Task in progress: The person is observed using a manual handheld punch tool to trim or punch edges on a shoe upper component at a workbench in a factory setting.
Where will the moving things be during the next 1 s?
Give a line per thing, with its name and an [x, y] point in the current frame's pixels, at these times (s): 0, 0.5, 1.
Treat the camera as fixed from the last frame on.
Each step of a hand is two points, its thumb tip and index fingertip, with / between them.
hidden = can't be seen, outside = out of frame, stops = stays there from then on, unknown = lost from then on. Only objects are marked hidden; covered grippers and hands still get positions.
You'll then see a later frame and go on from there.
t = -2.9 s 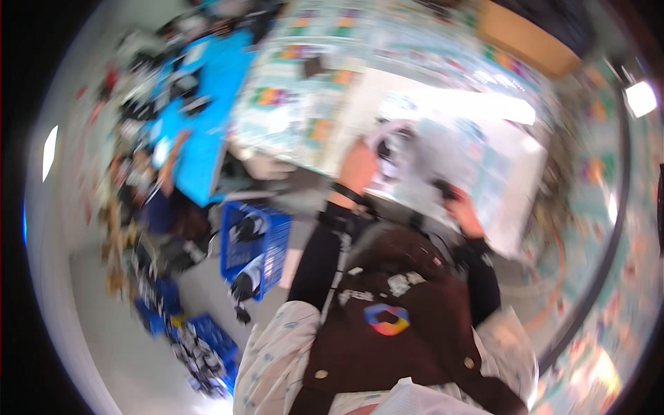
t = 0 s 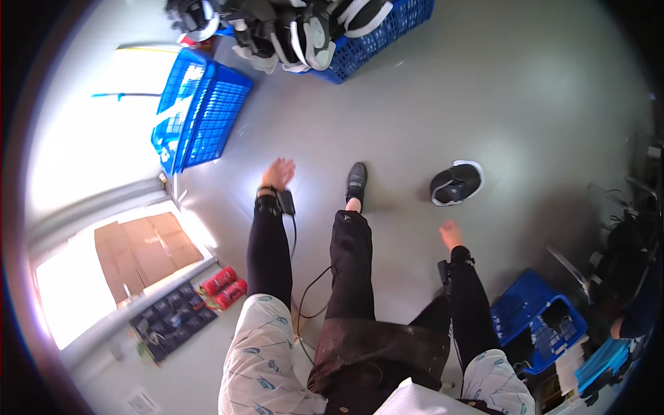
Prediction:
black shoe upper with white trim: [456, 184] [423, 173] [440, 197]
blue crate piled with shoe uppers: [327, 31] [272, 0] [313, 14]
left hand: [273, 163]/[278, 156] [243, 59]/[247, 52] [281, 80]/[282, 76]
right hand: [430, 220]/[435, 214] [400, 200]/[406, 193] [411, 222]/[413, 217]

